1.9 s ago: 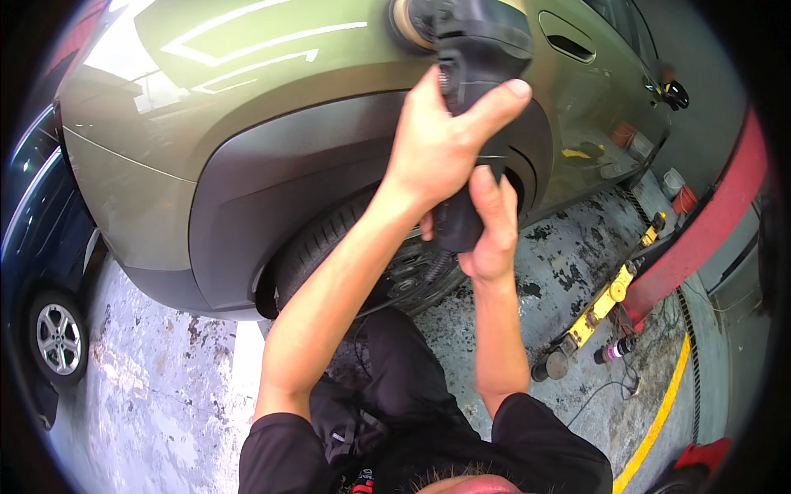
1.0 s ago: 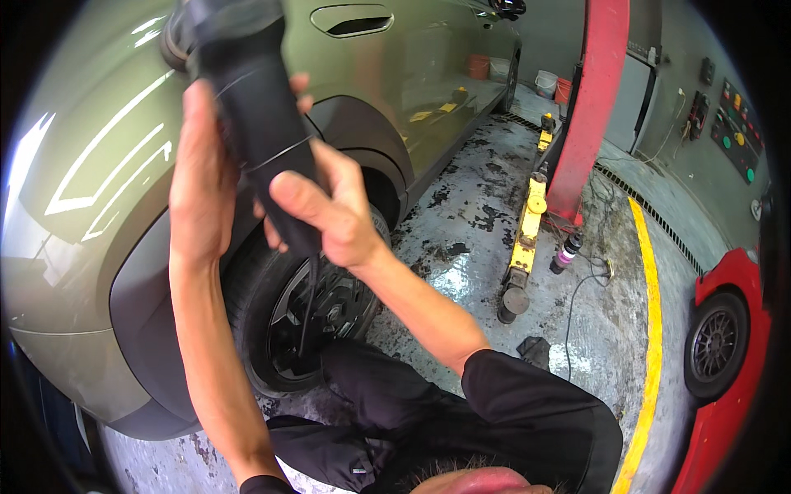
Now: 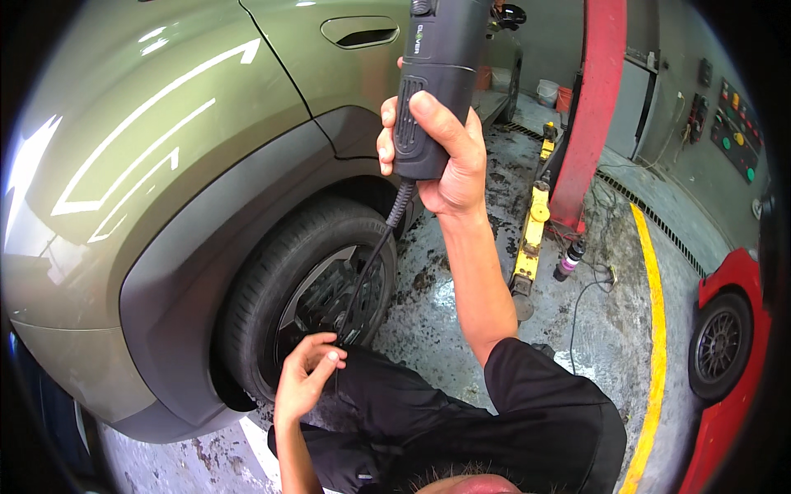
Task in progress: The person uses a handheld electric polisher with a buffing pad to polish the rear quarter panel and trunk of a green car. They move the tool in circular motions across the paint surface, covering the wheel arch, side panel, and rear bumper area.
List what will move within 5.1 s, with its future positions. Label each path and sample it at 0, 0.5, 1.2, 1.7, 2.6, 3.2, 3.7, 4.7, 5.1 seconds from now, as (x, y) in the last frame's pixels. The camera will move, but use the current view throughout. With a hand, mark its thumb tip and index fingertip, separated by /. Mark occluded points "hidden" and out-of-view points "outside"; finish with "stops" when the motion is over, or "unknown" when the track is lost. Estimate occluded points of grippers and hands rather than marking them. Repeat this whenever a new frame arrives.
black corded polisher with tan grip: (447, 31) (416, 55) (411, 65) (402, 75) (326, 151) (131, 294) (327, 120) (205, 185) (101, 329)
left hand: (337, 354)/(335, 338) (283, 370)/(284, 351) unknown
right hand: (418, 96)/(404, 96) (409, 135)/(382, 107) (398, 232)/(353, 166) (383, 248)/(348, 177) (339, 292)/(323, 250) (212, 354)/(189, 284) (362, 179)/(329, 198) (249, 270)/(237, 254) (170, 369)/(159, 328)

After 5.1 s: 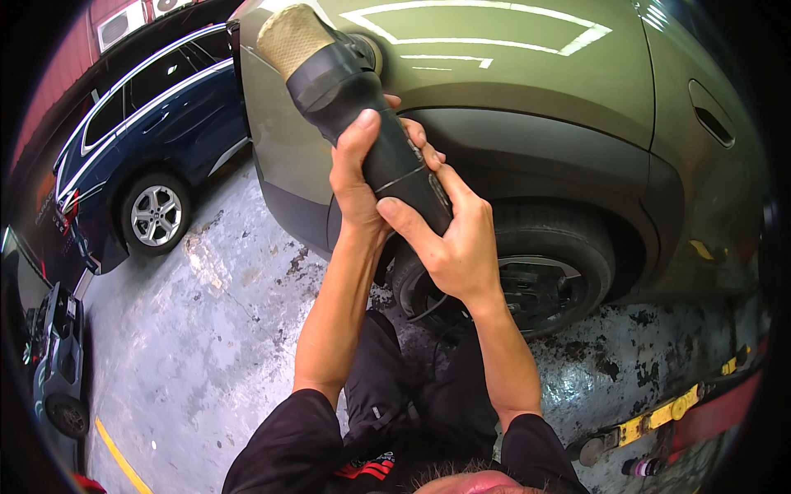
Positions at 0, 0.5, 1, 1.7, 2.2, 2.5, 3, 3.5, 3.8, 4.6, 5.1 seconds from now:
black corded polisher with tan grip: (358, 117) (674, 180) (521, 129) (580, 168) (639, 192) (616, 178) (438, 160) (629, 180) (644, 180) (415, 164) (485, 156)
left hand: (366, 113)/(398, 102) (690, 216)/(672, 188) (558, 139)/(544, 122) (600, 217)/(585, 177) (643, 237)/(633, 188) (613, 231)/(606, 177) (443, 217)/(442, 164) (621, 225)/(606, 166) (629, 226)/(619, 180) (426, 221)/(424, 152) (476, 214)/(471, 146)
right hand: (390, 202)/(409, 168) (659, 242)/(624, 226) (524, 231)/(537, 169) (529, 235)/(552, 187) (594, 229)/(575, 216) (552, 222)/(543, 204) (384, 237)/(412, 188) (568, 218)/(549, 194) (587, 216)/(564, 187) (367, 233)/(375, 211) (423, 222)/(419, 205)

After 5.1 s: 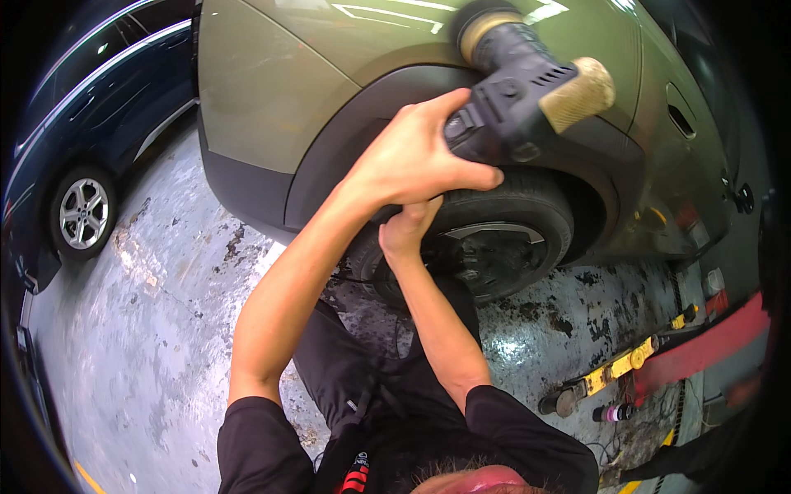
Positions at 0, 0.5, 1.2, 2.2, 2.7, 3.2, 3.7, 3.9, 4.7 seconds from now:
black corded polisher with tan grip: (488, 123) (353, 142) (331, 183) (368, 146) (337, 215) (411, 152) (340, 214) (309, 226) (219, 196)
left hand: (492, 183)/(472, 112) (373, 193)/(357, 133) (356, 225)/(342, 174) (382, 209)/(363, 151) (349, 250)/(332, 198) (393, 216)/(376, 166) (344, 254)/(327, 198) (322, 259)/(313, 219) (221, 214)/(243, 178)
right hand: (414, 191)/(400, 173) (317, 221)/(331, 185) (318, 256)/(341, 201) (351, 235)/(365, 204) (329, 269)/(343, 236) (385, 237)/(395, 204) (329, 275)/(341, 239) (308, 279)/(319, 236) (244, 246)/(261, 214)

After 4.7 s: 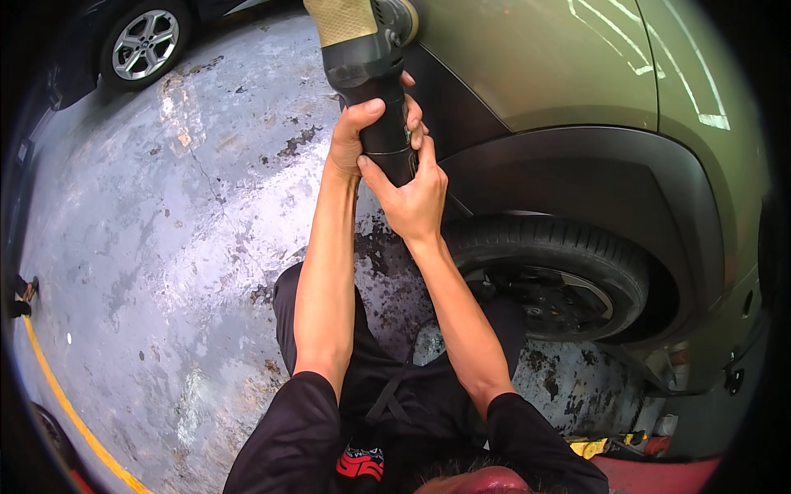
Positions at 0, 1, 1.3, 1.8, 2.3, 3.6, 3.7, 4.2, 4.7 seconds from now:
black corded polisher with tan grip: (371, 84) (479, 90) (539, 90) (641, 117) (517, 43) (458, 31) (454, 35) (478, 42) (636, 172)
left hand: (379, 110)/(415, 84) (460, 90)/(522, 109) (532, 91)/(558, 104) (670, 125)/(640, 136) (488, 47)/(581, 66) (421, 30)/(519, 35) (415, 37)/(502, 29) (435, 49)/(505, 25) (641, 219)/(630, 163)
right hand: (364, 164)/(402, 137) (438, 201)/(485, 152) (455, 188)/(512, 142) (567, 207)/(582, 154) (576, 140)/(572, 97) (518, 81)/(524, 76) (518, 81)/(522, 83) (577, 97)/(572, 103) (660, 281)/(655, 230)

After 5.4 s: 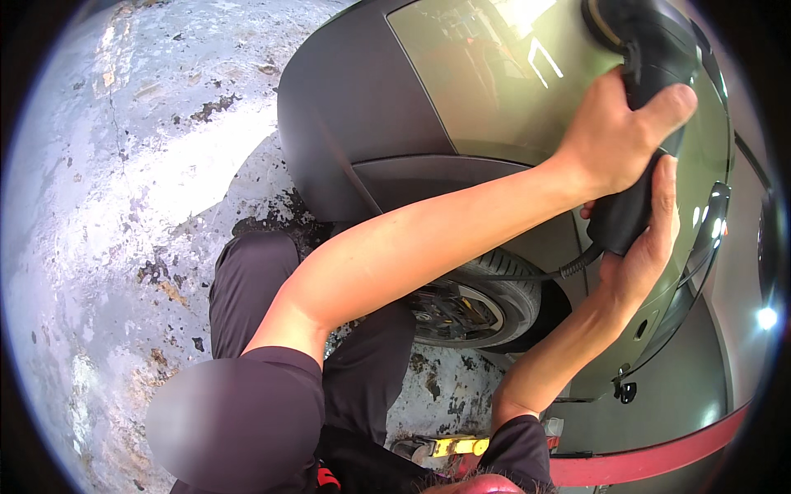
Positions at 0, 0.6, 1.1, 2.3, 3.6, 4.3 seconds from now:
black corded polisher with tan grip: (653, 105) (651, 173) (546, 208) (653, 293) (642, 287) (648, 284)
left hand: (679, 94)/(659, 116) (671, 202)/(655, 205) (578, 252)/(578, 252) (662, 316)/(637, 275) (665, 318)/(644, 266) (680, 314)/(654, 279)
right hand: (663, 164)/(620, 156) (635, 255)/(618, 222) (554, 302)/(555, 253) (629, 322)/(618, 280) (580, 319)/(581, 295) (631, 324)/(613, 300)

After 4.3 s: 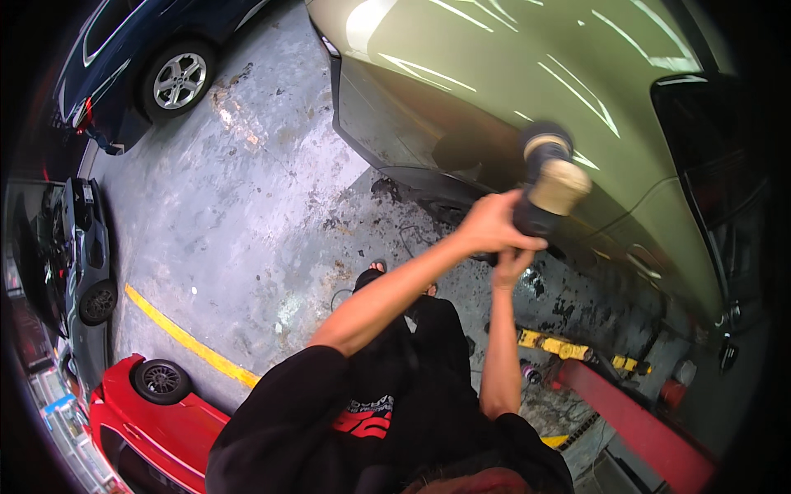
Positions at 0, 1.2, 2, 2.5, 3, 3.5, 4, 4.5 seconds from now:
black corded polisher with tan grip: (535, 212) (327, 64) (581, 203) (313, 51) (451, 99) (562, 62) (581, 73) (647, 19)
left hand: (539, 246)/(530, 209) (344, 83)/(354, 81) (572, 234)/(554, 184) (322, 62)/(339, 57) (444, 112)/(443, 93) (588, 82)/(571, 64) (600, 87)/(566, 62) (669, 41)/(619, 16)
right hand: (504, 242)/(523, 221) (317, 116)/(360, 97) (541, 235)/(537, 220) (296, 100)/(339, 74) (401, 136)/(440, 115) (529, 110)/(566, 89) (536, 118)/(566, 98) (594, 45)/(616, 43)

